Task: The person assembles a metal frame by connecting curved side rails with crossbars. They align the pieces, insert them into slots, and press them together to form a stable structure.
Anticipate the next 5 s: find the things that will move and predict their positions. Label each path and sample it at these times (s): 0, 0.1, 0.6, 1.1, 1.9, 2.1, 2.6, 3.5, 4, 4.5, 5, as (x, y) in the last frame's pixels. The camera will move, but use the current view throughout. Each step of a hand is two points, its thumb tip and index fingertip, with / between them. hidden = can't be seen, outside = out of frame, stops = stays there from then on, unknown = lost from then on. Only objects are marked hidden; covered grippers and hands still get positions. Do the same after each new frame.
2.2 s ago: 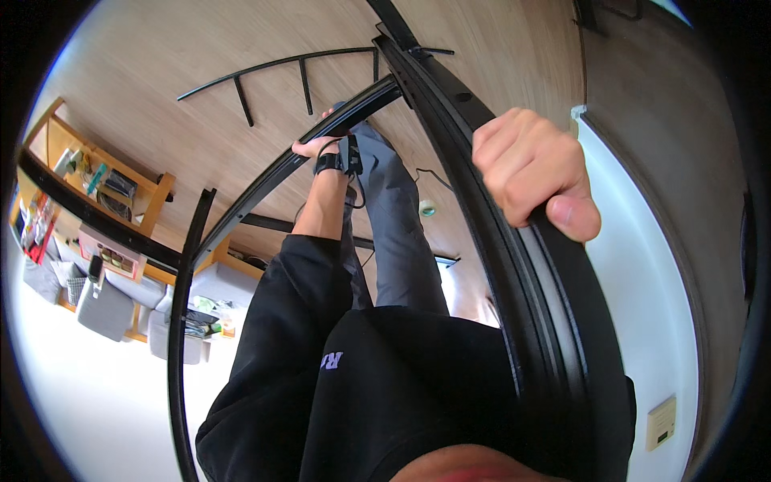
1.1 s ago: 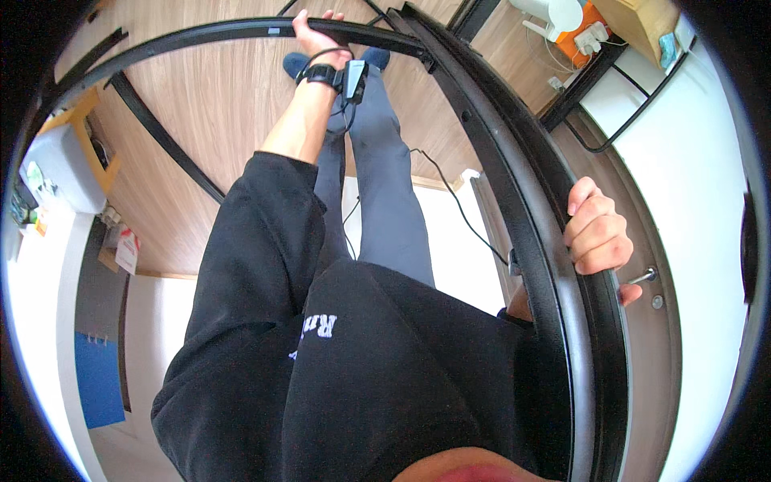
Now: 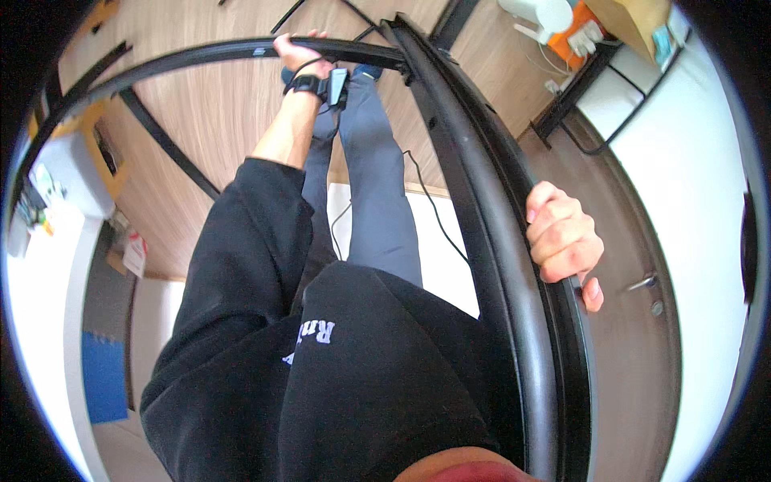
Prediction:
black metal crossbar beam: (217, 52) (224, 51) (227, 52) (237, 50) (245, 49) stops
left hand: (283, 35)/(303, 35) (282, 35)/(297, 36) (269, 36)/(287, 36) (267, 36)/(290, 35) (294, 28)/(327, 35) (295, 29)/(322, 36) (298, 33)/(323, 36) (313, 31)/(336, 37) (354, 45)/(357, 55) (364, 62)/(373, 38) (376, 64)/(367, 49)
right hand: (594, 298)/(544, 275) (596, 300)/(538, 275) (582, 306)/(525, 275) (592, 304)/(528, 281) (582, 303)/(520, 275) (588, 307)/(520, 277) (581, 311)/(519, 278) (591, 323)/(519, 270) (484, 274)/(593, 246) (425, 201)/(544, 167) (427, 180)/(527, 156)

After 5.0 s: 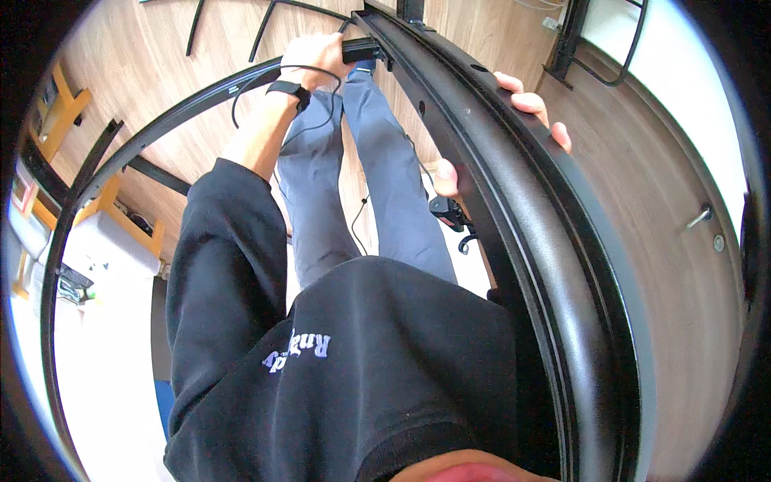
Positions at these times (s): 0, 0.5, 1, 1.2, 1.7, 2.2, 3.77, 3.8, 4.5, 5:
black metal crossbar beam: (214, 94) (211, 103) (216, 99) (214, 94) (222, 88) (224, 88) (192, 110) (197, 107) (225, 89) (213, 93)
left hand: (351, 58)/(336, 47) (348, 67)/(337, 52) (350, 65)/(338, 50) (349, 63)/(334, 49) (358, 57)/(344, 47) (356, 58)/(345, 48) (348, 67)/(330, 54) (348, 67)/(330, 53) (326, 42)/(311, 51) (323, 43)/(309, 47)
right hand: (432, 172)/(540, 110) (417, 172)/(555, 135) (598, 310)/(653, 228) (609, 429)/(642, 426) (596, 415)/(663, 397) (596, 425)/(658, 404) (622, 419)/(621, 415) (625, 415)/(624, 409) (580, 376)/(650, 353) (573, 360)/(653, 350)

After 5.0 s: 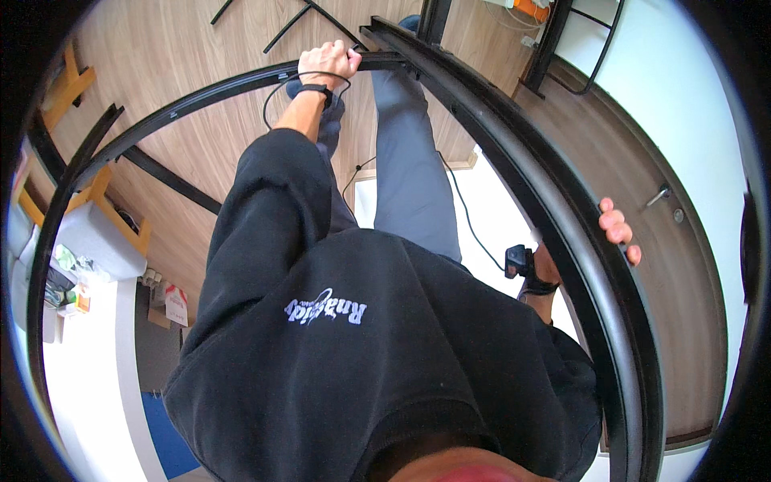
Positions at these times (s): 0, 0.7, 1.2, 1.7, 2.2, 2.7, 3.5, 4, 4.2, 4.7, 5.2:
black metal crossbar beam: (223, 89) (191, 85) (191, 85) (199, 98) (201, 102) (162, 120) (136, 123) (161, 108) (179, 125) stops
black rail with three rungs: (310, 5) (310, 5) (310, 5) (310, 5) (310, 5) (310, 5) (310, 5) (310, 5) (310, 5) (291, 21) (311, 31)
left hand: (352, 52)/(337, 53) (219, 187)/(204, 175) (109, 191)/(100, 199) (95, 149)/(106, 167) (102, 147)/(113, 144) (106, 145)/(117, 148) (95, 156)/(107, 151) (115, 137)/(133, 138) (163, 140)/(157, 130) (239, 158)/(236, 141) (221, 158)/(220, 145)
right hand: (576, 275)/(629, 256) (560, 164)/(586, 141) (568, 143)/(580, 141) (588, 163)/(579, 151) (228, 78)/(237, 51) (145, 143)/(146, 114) (137, 120)/(151, 101) (276, 113)/(273, 114) (301, 116)/(301, 121) (324, 70)/(338, 74) (335, 93)/(324, 107)

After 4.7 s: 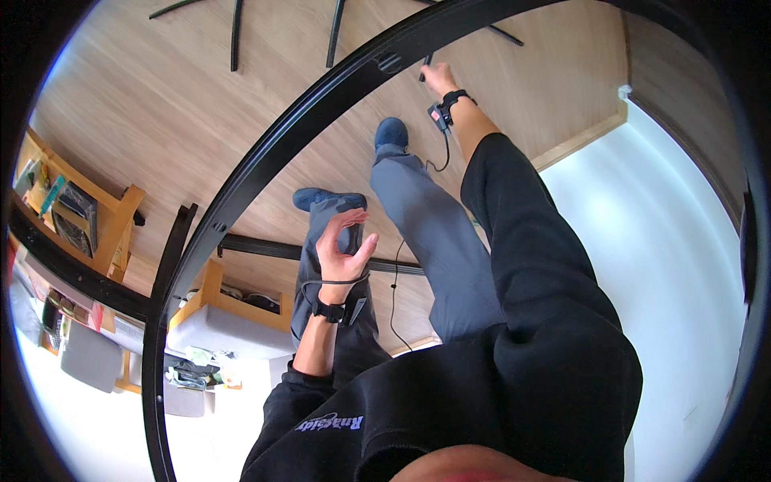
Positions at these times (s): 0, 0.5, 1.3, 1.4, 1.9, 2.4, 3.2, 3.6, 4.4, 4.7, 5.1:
black rail with three rungs: (336, 27) (372, 18) (495, 245) (492, 271) (424, 373) (383, 398) (371, 407) (371, 403) (376, 402) stops
left hand: (375, 235)/(360, 211) (348, 253)/(338, 235) (380, 246)/(338, 237) (363, 257)/(350, 263) (239, 383)/(241, 357) (215, 383)/(207, 354) (227, 367)/(219, 343) (226, 367)/(216, 344) (232, 368)/(223, 346) (237, 368)/(228, 345) (231, 369)/(223, 347)
right hand: (420, 66)/(438, 64) (454, 88)/(450, 110) (590, 264)/(590, 277) (596, 265)/(594, 276) (603, 224)/(572, 204) (629, 229)/(608, 178) (601, 214)/(576, 183) (597, 209)/(576, 178) (606, 201)/(572, 174) stops

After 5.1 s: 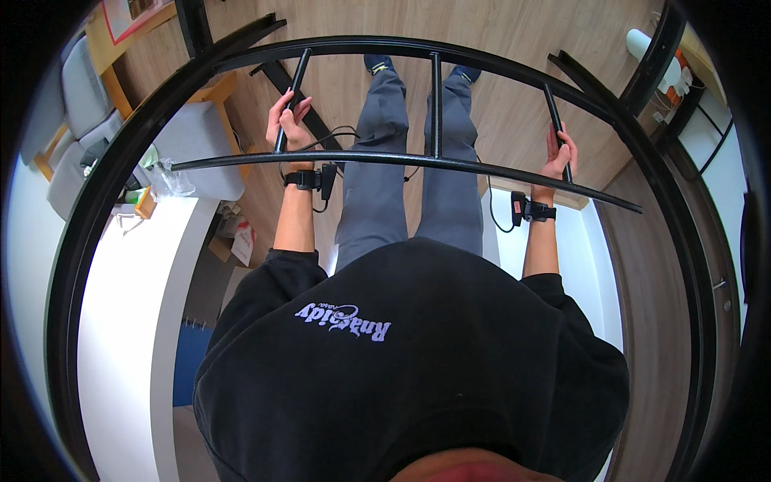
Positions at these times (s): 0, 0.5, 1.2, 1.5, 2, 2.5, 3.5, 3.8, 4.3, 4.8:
black rail with three rungs: (435, 161) (429, 159) (425, 159) (427, 160) (430, 160) (436, 160) (429, 159) (431, 152) (425, 147) (424, 149)

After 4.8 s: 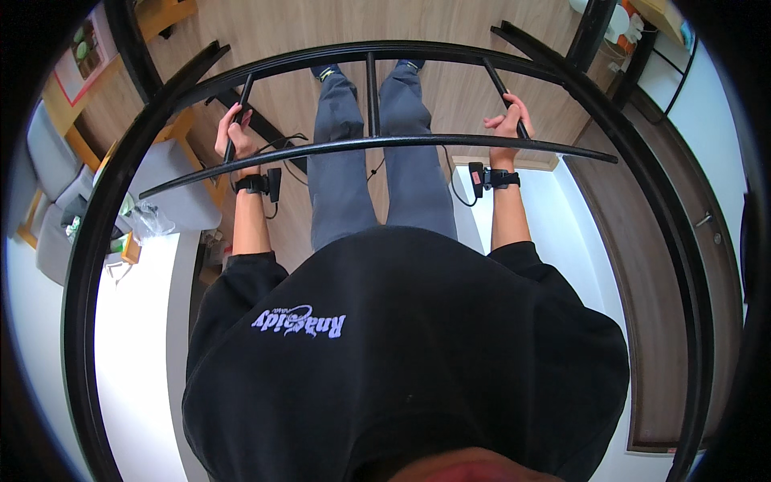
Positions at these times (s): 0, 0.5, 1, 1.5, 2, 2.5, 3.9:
black rail with three rungs: (375, 142) (373, 140) (352, 142) (354, 150) (372, 143) (365, 148) (387, 143)
left hand: (232, 124)/(239, 105) (297, 142)/(293, 142) (468, 152)/(491, 110) (497, 151)/(508, 115) (485, 156)/(508, 117) (489, 151)/(509, 112) (269, 154)/(241, 152)
right hand: (516, 105)/(503, 96) (514, 104)/(502, 94) (502, 103)/(495, 95) (482, 83)/(482, 88) (483, 84)/(484, 93) (484, 83)/(483, 90) (460, 149)/(456, 119)

